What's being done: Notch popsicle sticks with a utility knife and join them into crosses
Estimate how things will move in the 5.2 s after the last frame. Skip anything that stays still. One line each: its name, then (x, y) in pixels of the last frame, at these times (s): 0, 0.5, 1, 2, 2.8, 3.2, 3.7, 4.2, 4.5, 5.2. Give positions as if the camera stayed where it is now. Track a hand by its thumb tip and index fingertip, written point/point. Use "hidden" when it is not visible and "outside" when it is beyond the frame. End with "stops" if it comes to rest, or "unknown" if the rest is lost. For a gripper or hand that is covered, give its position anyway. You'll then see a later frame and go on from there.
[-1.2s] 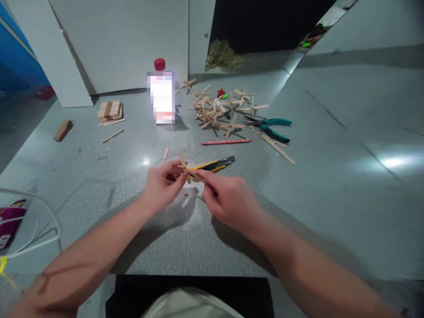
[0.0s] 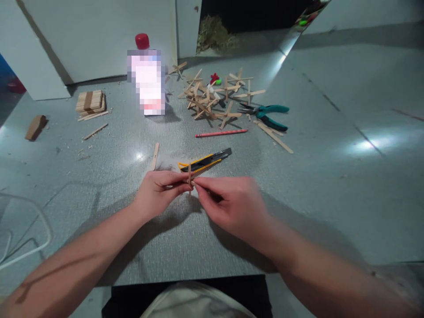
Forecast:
notched popsicle stick: (190, 178) (187, 178) (184, 175) (203, 184) (204, 185) (204, 184) (205, 180) hidden hidden hidden
notched popsicle stick: (195, 184) (192, 181) (192, 179) (220, 167) (220, 166) (219, 164) (217, 161) (197, 171) (199, 165) (203, 159)
notched popsicle stick: (155, 156) (155, 156) (155, 156) (155, 156) (155, 156) (155, 156) (155, 156) (155, 156) (155, 156) (160, 138)
left hand: (191, 188)/(194, 177) (189, 185)/(192, 179) (184, 180)/(186, 172) (188, 187)/(191, 184) (173, 187)/(175, 190) (168, 190)/(177, 194) (168, 190)/(175, 192) (147, 183)/(143, 176) (148, 178)/(145, 170) (155, 140)/(151, 135)
right hand: (196, 188)/(191, 196) (196, 187)/(188, 191) (202, 185)/(182, 180) (201, 175)/(213, 184) (202, 174)/(218, 181) (203, 173)/(217, 180) (204, 170)/(214, 177) (199, 174)/(198, 166) (202, 171)/(205, 164) (205, 167)/(207, 160)

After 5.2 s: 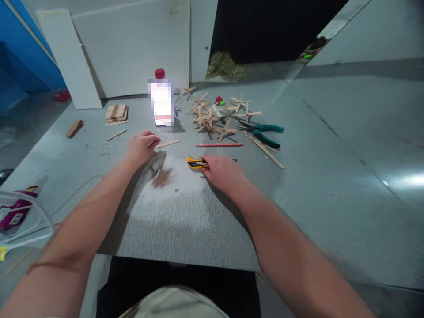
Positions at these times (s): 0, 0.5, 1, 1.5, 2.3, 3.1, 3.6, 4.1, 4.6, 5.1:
notched popsicle stick: hidden hidden hidden (187, 170) (170, 173) (176, 168) (170, 160) (173, 161) (176, 161) (177, 161)
notched popsicle stick: (201, 164) (201, 167) (202, 165) (192, 171) (194, 166) (203, 160) (193, 163) (191, 158) (197, 164) (186, 161)
yellow and black utility knife: (205, 163) (205, 163) (205, 163) (209, 162) (198, 162) (190, 176) (194, 175) stops
left hand: (162, 145)/(160, 140) (157, 173)/(164, 168) (149, 172)/(149, 167) (187, 178)/(188, 171) (173, 168)/(174, 169) (162, 161)/(165, 159) (162, 160)/(164, 158) (144, 147)/(146, 145) (159, 157)/(160, 153) (161, 159)/(161, 153)
right hand: (201, 170)/(204, 165) (201, 170)/(200, 167) (197, 170)/(196, 163) (187, 179)/(184, 174) (195, 161)/(184, 169) (199, 157)/(198, 154) (196, 160)/(193, 159) (195, 160)/(195, 156) (186, 165)/(186, 155) (186, 165)/(186, 159)

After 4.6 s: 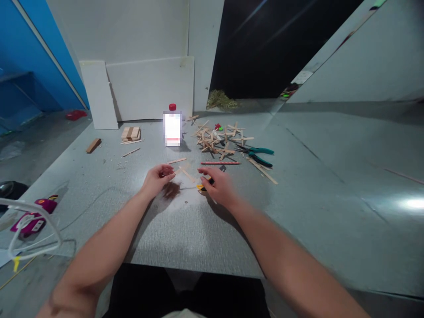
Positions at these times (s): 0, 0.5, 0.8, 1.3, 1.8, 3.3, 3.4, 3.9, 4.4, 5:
notched popsicle stick: (207, 178) (197, 175) (197, 173) (192, 172) (194, 167) (194, 170) (194, 170) (192, 177) (186, 178) (188, 177)
notched popsicle stick: (176, 161) (176, 161) (177, 161) (168, 160) (177, 168) hidden (184, 177) (186, 177) (186, 179) (162, 163)
left hand: (173, 171)/(173, 168) (174, 172)/(173, 167) (172, 168)/(170, 162) (168, 167)/(165, 162) (179, 177)/(177, 172) unknown
right hand: (197, 178)/(196, 170) (197, 178)/(197, 173) (197, 177)/(197, 172) (200, 175)/(200, 170) (202, 175)/(202, 169) (201, 178)/(199, 172) (200, 178)/(199, 173) (197, 183)/(196, 179) (198, 182)/(196, 177) (200, 186)/(201, 183)

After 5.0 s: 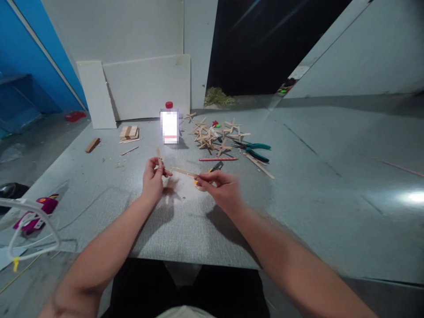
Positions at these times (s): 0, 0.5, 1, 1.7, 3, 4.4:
notched popsicle stick: (160, 160) (178, 195) (175, 192) (183, 205) (179, 172) (185, 177)
left hand: (167, 165)/(166, 159) (184, 187)/(183, 178) (182, 185)/(181, 176) (186, 193)/(186, 185) (177, 180)/(177, 174) (184, 184)/(186, 181)
right hand: (196, 180)/(197, 178) (191, 184)/(193, 183) (191, 185)/(192, 184) (193, 181)/(195, 181) (199, 173)/(197, 173) (187, 184)/(188, 184)

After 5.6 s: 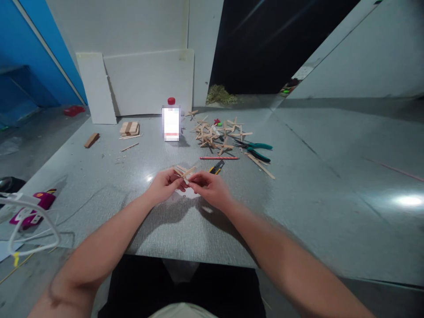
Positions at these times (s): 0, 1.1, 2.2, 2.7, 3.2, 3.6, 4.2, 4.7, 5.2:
notched popsicle stick: (182, 174) hidden hidden (163, 159) stops
yellow and black utility knife: (213, 171) (213, 175) (225, 174) stops

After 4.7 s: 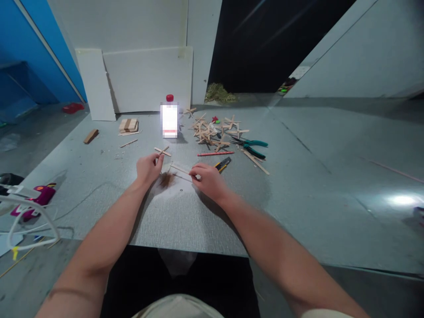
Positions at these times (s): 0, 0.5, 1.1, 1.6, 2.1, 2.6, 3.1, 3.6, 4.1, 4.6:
notched popsicle stick: (162, 151) (163, 152) (164, 158) (161, 158) (171, 160) (174, 163) (172, 163) (170, 164) (177, 168) (182, 172)
notched popsicle stick: (182, 170) (183, 169) (186, 170) (187, 168) (190, 165) (182, 166) (188, 165) (188, 164) (187, 171) (188, 176)
notched popsicle stick: (162, 151) (162, 152) (160, 157) (161, 151) (171, 158) (175, 160) (173, 161) (170, 160) (176, 170) (176, 172)
left hand: (164, 158)/(160, 154) (163, 158)/(161, 154) (162, 159)/(158, 154) (163, 154)/(161, 150) (172, 163)/(174, 158) (173, 164)/(175, 159) (174, 164)/(176, 160) (170, 161)/(173, 157) (174, 169)/(178, 166) (175, 172)/(180, 170)
right hand: (186, 177)/(186, 170) (186, 176)/(186, 169) (188, 171)/(188, 164) (189, 171)/(189, 163) (194, 168)/(194, 161) (192, 169)/(192, 163) (196, 167)/(197, 161) (198, 166)/(199, 164) (195, 174)/(190, 176) (194, 179)/(187, 182)

